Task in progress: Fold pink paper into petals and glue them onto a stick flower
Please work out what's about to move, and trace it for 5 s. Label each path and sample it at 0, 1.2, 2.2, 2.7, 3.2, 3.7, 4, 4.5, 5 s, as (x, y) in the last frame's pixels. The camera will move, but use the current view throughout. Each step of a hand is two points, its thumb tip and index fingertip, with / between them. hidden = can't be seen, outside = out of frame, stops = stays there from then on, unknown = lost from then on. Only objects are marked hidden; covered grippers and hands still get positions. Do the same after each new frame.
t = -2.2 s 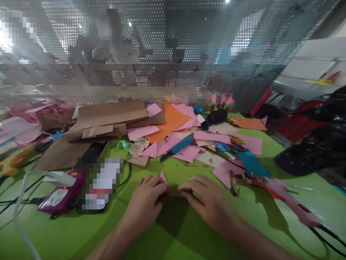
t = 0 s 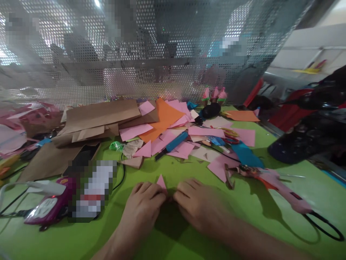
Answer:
pink paper triangle: (162, 184) (161, 185) (162, 181) (162, 183) (164, 180) (165, 180) (168, 179) (175, 178) (176, 180)
left hand: (156, 197)/(165, 201) (154, 192)/(163, 194) (154, 191)/(164, 181) (153, 187)/(163, 178) (153, 181)/(163, 180) (154, 181)/(164, 175) (161, 179)/(164, 178) (163, 179)/(168, 184) (175, 183)/(174, 191)
right hand: (177, 200)/(178, 205) (174, 194)/(171, 194) (174, 190)/(171, 191) (175, 188)/(170, 191) (172, 187)/(171, 190) (173, 181)/(174, 187) (176, 181)/(174, 184) (178, 173)/(179, 180) (178, 179)/(178, 178)

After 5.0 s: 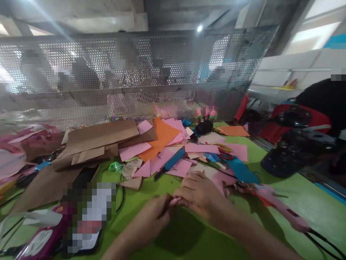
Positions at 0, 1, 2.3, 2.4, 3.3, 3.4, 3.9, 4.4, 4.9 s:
left hand: (173, 205)/(173, 214) (161, 204)/(168, 206) (162, 199)/(166, 205) (163, 200)/(167, 206) (165, 202)/(171, 204) (167, 201)/(169, 204) (169, 198)/(169, 202) (164, 201)/(167, 205) (169, 201)/(168, 207)
right hand: (176, 200)/(176, 199) (176, 200)/(172, 190) (175, 197)/(173, 197) (175, 196)/(177, 199) (174, 196)/(177, 203) (176, 195)/(172, 194) (174, 193)/(178, 199) (175, 197)/(172, 196) (177, 198)/(177, 198)

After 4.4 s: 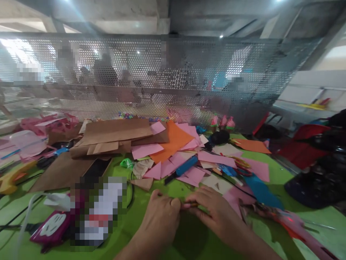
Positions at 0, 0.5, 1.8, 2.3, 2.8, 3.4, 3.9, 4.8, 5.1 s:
pink paper triangle: (184, 207) (185, 209) (184, 201) (179, 194) (181, 191) (181, 197) (181, 184) stops
yellow pencil: (192, 205) (199, 206) (196, 199) (209, 187) (219, 227) (216, 205) (217, 189) (220, 191) (220, 192)
pink paper triangle: (155, 172) (155, 172) (155, 172) (155, 172) (155, 172) (155, 172) (155, 172) (160, 178) (161, 176)
left hand: (173, 208)/(176, 213) (179, 209)/(177, 216) (180, 199)/(180, 207) (176, 190)/(177, 195) (179, 191)/(179, 190) (184, 201)/(185, 197) (157, 171)/(160, 170) (155, 175)/(155, 173) (159, 179)/(159, 173)
right hand: (188, 207)/(184, 205) (190, 209)/(190, 209) (195, 195)/(190, 196) (226, 172)/(219, 176) (194, 187)/(195, 189) (195, 196)/(199, 201) (201, 187)/(200, 179) (206, 190)/(202, 187) (206, 190)/(202, 188)

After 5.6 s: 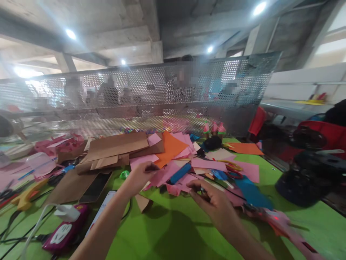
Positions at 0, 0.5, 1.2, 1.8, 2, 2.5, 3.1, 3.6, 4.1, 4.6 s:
yellow pencil: (202, 192) (199, 199) (208, 205) (194, 185) (180, 192) (171, 200) (168, 240) (184, 218) (183, 221) (182, 223)
pink paper triangle: (157, 177) (172, 204) (171, 210) (170, 219) (165, 214) (167, 208) (172, 247) (167, 251) (166, 248) (165, 246)
left hand: (157, 173)/(160, 172) (176, 191)/(173, 183) (168, 209)/(165, 190) (170, 223)/(168, 212) (167, 217)/(163, 215) (160, 218)/(152, 212) outside/(170, 249) outside/(162, 256) outside/(161, 250) outside/(161, 248)
right hand: (190, 191)/(187, 188) (184, 199)/(185, 202) (203, 180)/(194, 185) (207, 174)/(199, 176) (189, 197)/(189, 195) (186, 214)/(179, 216) outside/(180, 255) (200, 223)/(195, 213) (198, 224)/(193, 215) (198, 224)/(193, 217)

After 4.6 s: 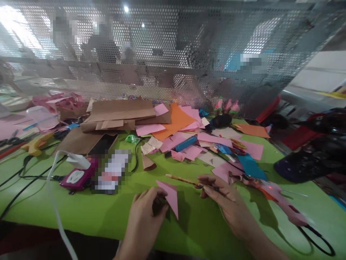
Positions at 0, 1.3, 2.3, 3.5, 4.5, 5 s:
yellow pencil: (189, 182) (168, 182) (173, 177) (189, 205) (190, 207) (187, 202)
pink paper triangle: (171, 196) (176, 193) (180, 205) (174, 196) (172, 193) (172, 192)
left hand: (161, 205)/(167, 198) (180, 194)/(184, 195) (169, 202)/(179, 201) (166, 206)/(172, 205) (169, 205)/(176, 203) (168, 199)/(176, 201)
right hand: (205, 185)/(199, 179) (188, 197)/(179, 191) (180, 187)/(177, 177) (189, 207)/(181, 204) (188, 209)/(188, 209) (191, 203)/(185, 202)

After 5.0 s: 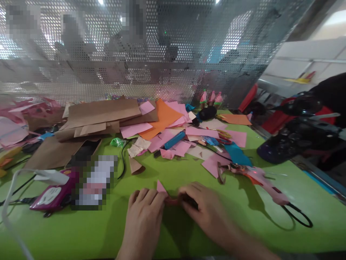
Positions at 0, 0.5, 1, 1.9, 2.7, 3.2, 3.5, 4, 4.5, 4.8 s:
yellow pencil: (180, 200) (179, 203) (177, 204) (176, 199) (173, 195) (175, 194) hidden hidden hidden hidden
pink paper triangle: (163, 192) (163, 192) (163, 192) (162, 190) (162, 188) (164, 189) (166, 190) (166, 187) (166, 184) (168, 184)
left hand: (160, 201)/(168, 201) (157, 204)/(169, 201) (156, 208)/(167, 200) (162, 201)/(169, 192) (163, 204)/(168, 187) (166, 207)/(167, 188) (163, 202)/(166, 187) (165, 198)/(167, 180) (159, 195)/(167, 186) (159, 191)/(167, 184)
right hand: (183, 200)/(177, 200) (181, 203)/(179, 207) (179, 200)/(182, 209) (184, 202)/(174, 195) (180, 200)/(174, 198) (181, 198)/(172, 190) (181, 200)/(169, 190) (180, 197)/(172, 187) (179, 192)/(172, 185) (179, 192)/(173, 184)

